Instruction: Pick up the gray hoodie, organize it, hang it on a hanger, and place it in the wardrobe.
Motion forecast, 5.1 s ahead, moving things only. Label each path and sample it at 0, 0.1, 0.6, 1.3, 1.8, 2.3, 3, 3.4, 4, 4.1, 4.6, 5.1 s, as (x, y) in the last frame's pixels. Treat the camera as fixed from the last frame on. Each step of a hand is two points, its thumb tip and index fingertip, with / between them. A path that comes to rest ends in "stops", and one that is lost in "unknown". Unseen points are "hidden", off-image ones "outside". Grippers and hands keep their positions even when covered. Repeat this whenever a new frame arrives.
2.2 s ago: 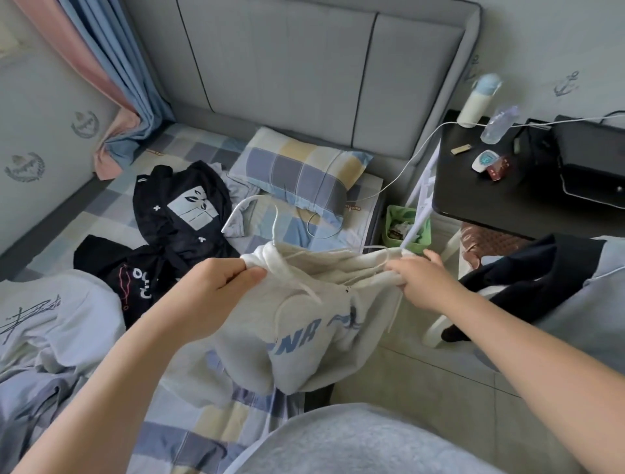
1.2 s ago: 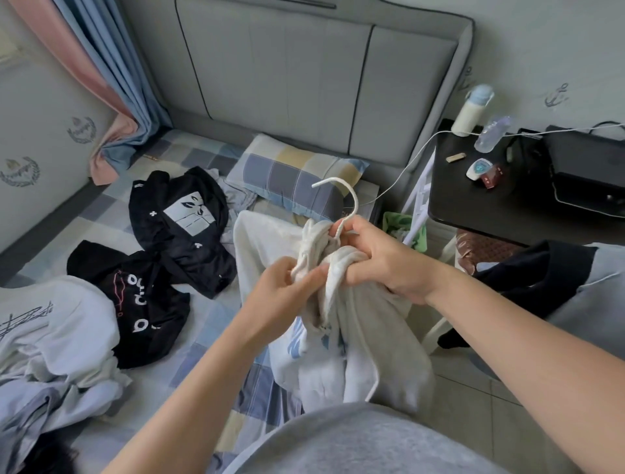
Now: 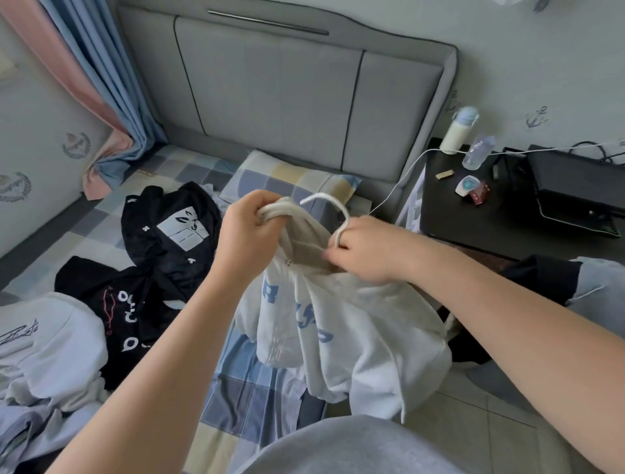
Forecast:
light gray zip hoodie with blue letters: (332, 323) (335, 328) (327, 326) (324, 340) (329, 334) (322, 332) (322, 326) (317, 310) (331, 304) (332, 306) (351, 324) (384, 336)
white wire hanger: (338, 235) (345, 218) (363, 216) (379, 246) (398, 253) (388, 255) (338, 240) (304, 221) (356, 195) (360, 206) (393, 218) (439, 226)
left hand: (281, 211)/(290, 205) (297, 228)/(304, 218) (261, 243)/(249, 269) (282, 291)/(259, 292) (222, 293)/(222, 294) (278, 265)/(247, 285) (296, 252)/(258, 270) (261, 235)/(224, 260) (297, 222)/(266, 250) (297, 221)/(268, 249) (261, 207)/(262, 218) (346, 233)/(347, 234)
right hand: (324, 247)/(347, 270) (323, 230)/(359, 258) (342, 230)/(354, 255) (357, 258)/(366, 281) (377, 257)/(385, 282) (370, 265)/(375, 286) (365, 281)/(365, 260) (402, 278)/(402, 263) (371, 208)/(370, 210) (355, 228)/(351, 228) (352, 230)/(369, 251) (407, 230)/(414, 242)

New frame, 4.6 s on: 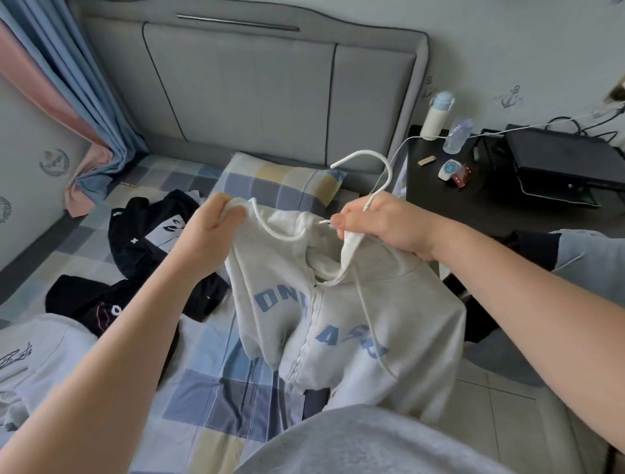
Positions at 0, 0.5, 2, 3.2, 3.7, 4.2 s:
light gray zip hoodie with blue letters: (337, 313) (372, 321) outside outside outside hidden
white wire hanger: (368, 205) (412, 208) outside outside hidden hidden
left hand: (240, 206)/(242, 217) (325, 225)/(327, 226) outside outside outside unknown
right hand: (328, 221)/(348, 240) (381, 215)/(390, 227) unknown

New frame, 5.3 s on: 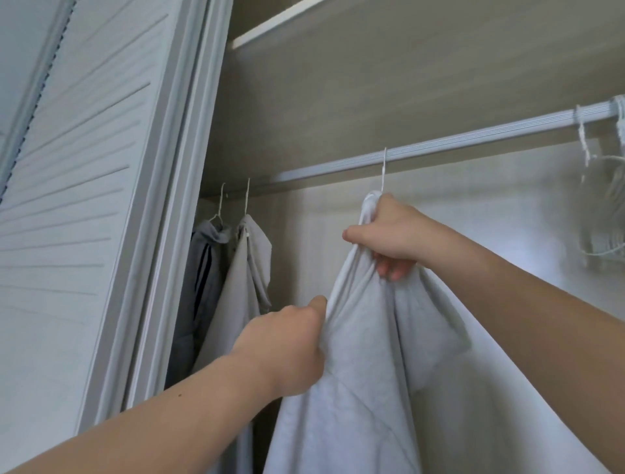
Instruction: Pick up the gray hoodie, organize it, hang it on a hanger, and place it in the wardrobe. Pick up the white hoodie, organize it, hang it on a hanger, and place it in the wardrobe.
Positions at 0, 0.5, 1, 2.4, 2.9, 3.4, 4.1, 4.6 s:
light gray zip hoodie with blue letters: (361, 357) (324, 362) (262, 362) hidden hidden hidden hidden hidden
white wire hanger: (383, 184) (324, 190) (267, 200) hidden hidden hidden hidden hidden
left hand: (312, 337)/(315, 325) (269, 341)/(282, 318) (229, 339)/(248, 316) unknown
right hand: (347, 235)/(372, 231) (328, 235)/(323, 235) (281, 241)/(277, 238) unknown

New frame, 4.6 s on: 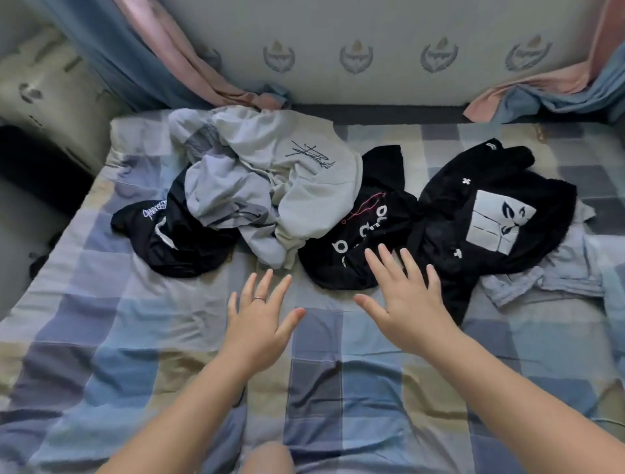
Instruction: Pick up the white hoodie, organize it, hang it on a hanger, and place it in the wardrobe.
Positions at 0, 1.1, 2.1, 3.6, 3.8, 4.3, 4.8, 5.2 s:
white sweatshirt with black script: (303, 171) (303, 185) (345, 241) (331, 237) (326, 241) (342, 273) (394, 408) outside
left hand: (298, 305)/(288, 272) (285, 237)/(293, 236) (407, 415)/(407, 414) (286, 268)/(288, 269) (284, 289)/(285, 290) (320, 356)/(309, 368) outside outside
right hand: (358, 290)/(371, 246) (307, 241)/(305, 240) (446, 442)/(428, 407) (300, 290)/(306, 285) (310, 291)/(310, 291) (370, 361)/(366, 370) outside unknown

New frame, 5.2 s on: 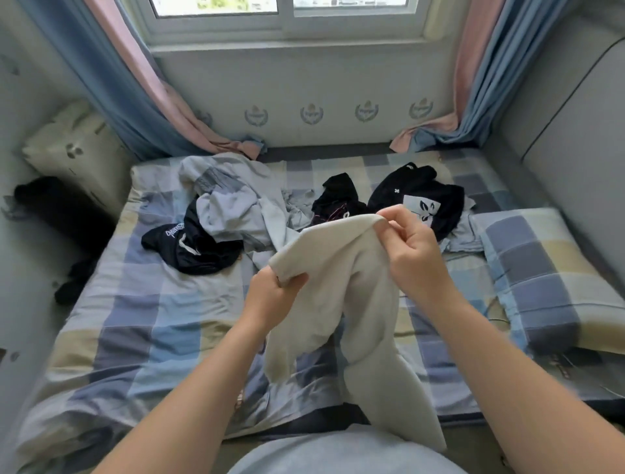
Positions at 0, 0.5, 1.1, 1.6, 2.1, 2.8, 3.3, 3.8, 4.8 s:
white sweatshirt with black script: (347, 293) (293, 259) (216, 298) (245, 257) (291, 299) (266, 303) (240, 304) (248, 296) (259, 296)
left hand: (305, 275)/(302, 272) (214, 138)/(230, 166) (201, 66)/(232, 74) (164, 97)/(172, 131) (286, 212)/(277, 201) (242, 208)/(245, 222) (201, 198)/(193, 189) (211, 233)/(226, 250) (193, 205)/(217, 210)
right hand: (376, 219)/(371, 232) (358, 128)/(354, 153) (267, 272)/(269, 270) (303, 233)/(294, 247) (306, 131)/(298, 154) (294, 164)/(287, 142) (304, 303)/(298, 300) (339, 147)/(336, 153) (296, 290)/(297, 297)

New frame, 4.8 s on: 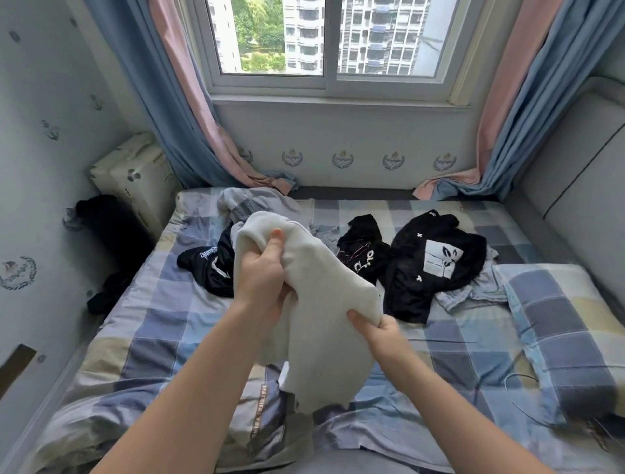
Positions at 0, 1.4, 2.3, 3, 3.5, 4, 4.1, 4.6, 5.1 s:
white sweatshirt with black script: (317, 313) (328, 345) (353, 346) (410, 354) (462, 368) (524, 344) (537, 347) outside outside
left hand: (276, 229)/(293, 235) (325, 261)/(319, 294) (296, 284)/(307, 296) (398, 316)/(390, 275) (440, 355)/(439, 333) (447, 306)/(453, 311) (456, 302)/(467, 307) (614, 323)/(598, 333) outside
right hand: (347, 312)/(344, 320) (374, 248)/(371, 229) (412, 318)/(399, 315) (426, 265)/(428, 277) (500, 274)/(503, 290) outside outside outside unknown

